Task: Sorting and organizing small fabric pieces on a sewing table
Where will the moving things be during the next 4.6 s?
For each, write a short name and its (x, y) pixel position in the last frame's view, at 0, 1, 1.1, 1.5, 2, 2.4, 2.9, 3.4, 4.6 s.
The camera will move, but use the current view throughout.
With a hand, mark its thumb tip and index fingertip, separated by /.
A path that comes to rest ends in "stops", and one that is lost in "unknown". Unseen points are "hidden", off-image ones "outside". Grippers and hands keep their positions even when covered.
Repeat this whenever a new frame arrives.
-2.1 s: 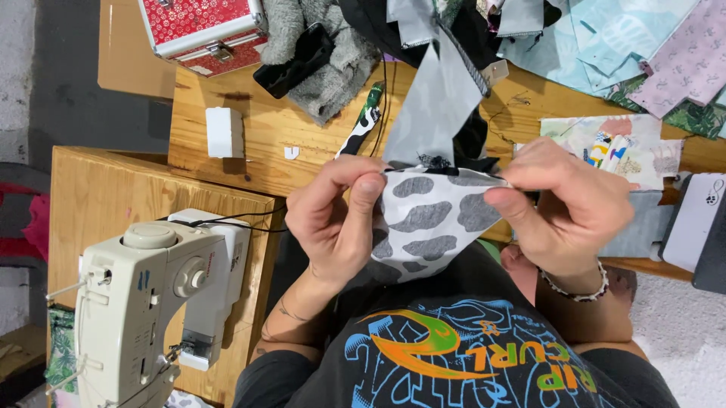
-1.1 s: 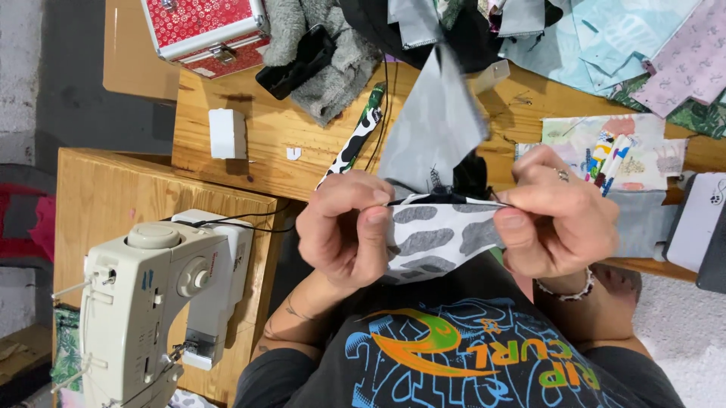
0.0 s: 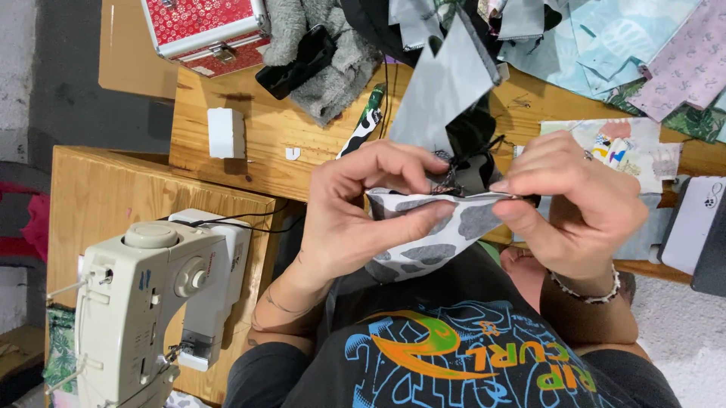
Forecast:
cow-print fabric pouch with grey lining: (437, 198) (432, 190) (431, 188) (432, 185) (429, 189) (427, 187) (424, 192) (430, 178) (426, 172)
left hand: (447, 212)/(428, 196) (445, 203)/(441, 173) (442, 200)/(442, 169) (433, 197)/(441, 162) (451, 186)/(442, 157) (448, 199)/(445, 158) (421, 172)/(435, 159) (444, 164)/(435, 119) (430, 150)/(388, 135)
right hand: (492, 208)/(502, 186) (481, 184)/(483, 173) (481, 181)/(484, 170) (477, 177)/(483, 169) (479, 171)/(482, 161) (480, 173)/(484, 164) (477, 175)/(481, 164) (505, 146)/(499, 130) (520, 118)/(529, 106)

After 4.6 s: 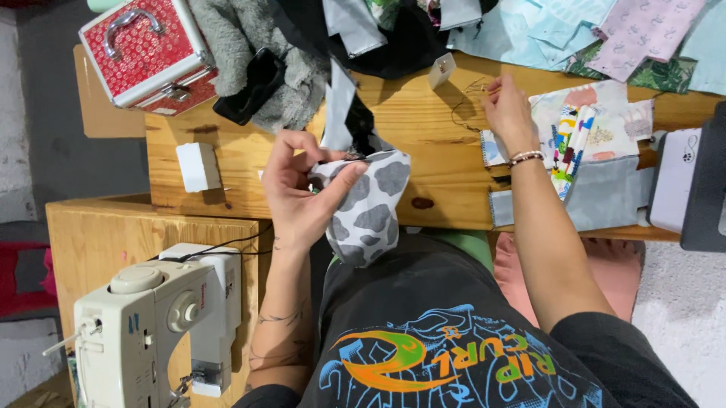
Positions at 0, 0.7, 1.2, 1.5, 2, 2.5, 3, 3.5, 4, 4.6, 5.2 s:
cow-print fabric pouch with grey lining: (363, 187) (374, 196) (369, 199) (362, 182) (376, 190) (380, 191) (385, 164) (375, 181) (378, 156) (395, 167) (401, 160)
left hand: (363, 165)/(319, 158) (380, 174)/(347, 162) (384, 176)/(356, 164) (383, 173)/(363, 170) (373, 171)/(365, 152) (375, 172)/(383, 137) (363, 150)/(364, 142) (331, 112)/(329, 87) (353, 155)/(347, 135) (343, 176)/(326, 165) (357, 193)/(349, 183)
right hand: (484, 103)/(490, 90) (449, 141)/(442, 134) (402, 178)/(398, 176) (400, 170)/(390, 171) (394, 172)/(387, 176) (420, 213)/(421, 154) (425, 148)/(429, 145) (429, 108)/(418, 93) (380, 195)/(389, 146) (466, 134)/(466, 126) (442, 154)/(448, 148)

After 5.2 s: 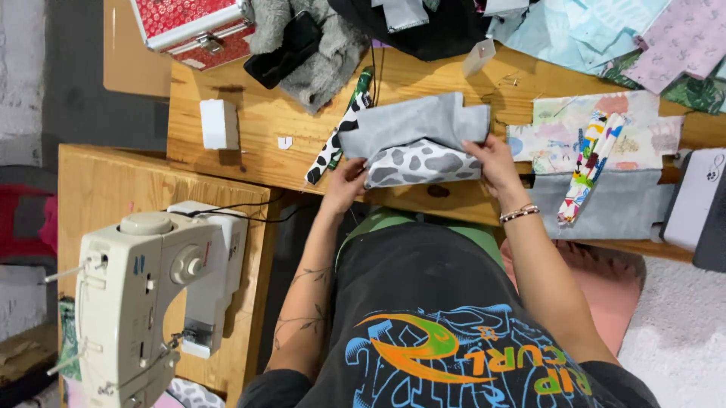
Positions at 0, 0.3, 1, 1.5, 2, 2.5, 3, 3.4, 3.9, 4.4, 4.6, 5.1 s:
cow-print fabric pouch with grey lining: (420, 144) (426, 152) (482, 201) (480, 147) (527, 187) (534, 219) (508, 224) (496, 224) (494, 214) (477, 212) (473, 212) (474, 195)
left hand: (372, 171)/(364, 161) (405, 193)/(383, 166) (434, 200)/(450, 200) (453, 182)/(450, 160) (523, 218)/(517, 192) (480, 234)/(482, 232) (474, 232)/(486, 223) (475, 224)/(476, 217) (478, 212)/(467, 201) (458, 202)/(455, 180) (458, 206)/(458, 200) (460, 187)/(457, 183)
right hand: (463, 142)/(468, 138) (470, 160)/(470, 160) (513, 171)/(506, 145) (470, 204)/(472, 167) (519, 197)/(547, 186) (583, 206)/(580, 207) (541, 218)/(553, 209) (555, 203)/(561, 204) (550, 207)/(558, 212) (526, 201)/(533, 200) (522, 209)/(530, 202) (532, 176)/(540, 176)

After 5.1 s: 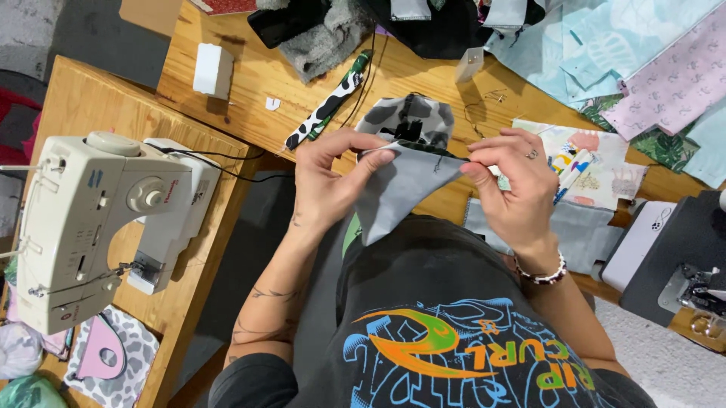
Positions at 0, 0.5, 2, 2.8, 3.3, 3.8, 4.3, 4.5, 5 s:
cow-print fabric pouch with grey lining: (406, 164) (420, 180) (452, 162) (448, 192) (447, 193) (448, 199) (448, 204) stops
left hand: (392, 151)/(389, 146) (385, 153)/(393, 164) (442, 187)/(441, 176) (430, 198)/(428, 197) (420, 187)/(418, 189) (429, 195)/(427, 165) (446, 199)/(444, 195) (445, 201)/(442, 200) (434, 199)/(431, 203)
right hand: (462, 158)/(471, 162) (462, 170)/(469, 175) (450, 187)/(459, 147) (449, 207)/(458, 200) (445, 201)/(454, 197) (449, 202)/(457, 197) (452, 195)/(453, 186) (446, 187)/(450, 189) (463, 180)/(467, 172)

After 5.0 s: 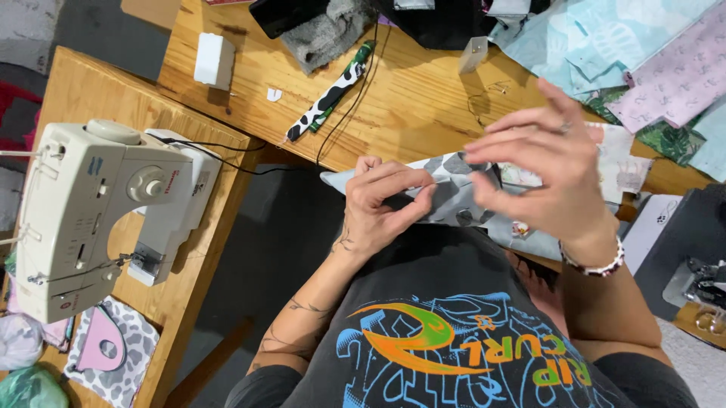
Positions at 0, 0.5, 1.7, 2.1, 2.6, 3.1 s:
cow-print fabric pouch with grey lining: (445, 190) (442, 190) (462, 152) (464, 160) (457, 159) (437, 168)
left hand: (435, 185)/(432, 188) (442, 184)/(441, 188) (414, 172)/(414, 170) (416, 179)/(433, 164) (426, 172)/(430, 163) (397, 153)/(397, 153)
right hand: (465, 164)/(469, 155) (451, 164)/(453, 175) (465, 185)/(533, 102) (450, 181)/(481, 157) (497, 162)/(489, 165) (493, 151)/(486, 157)

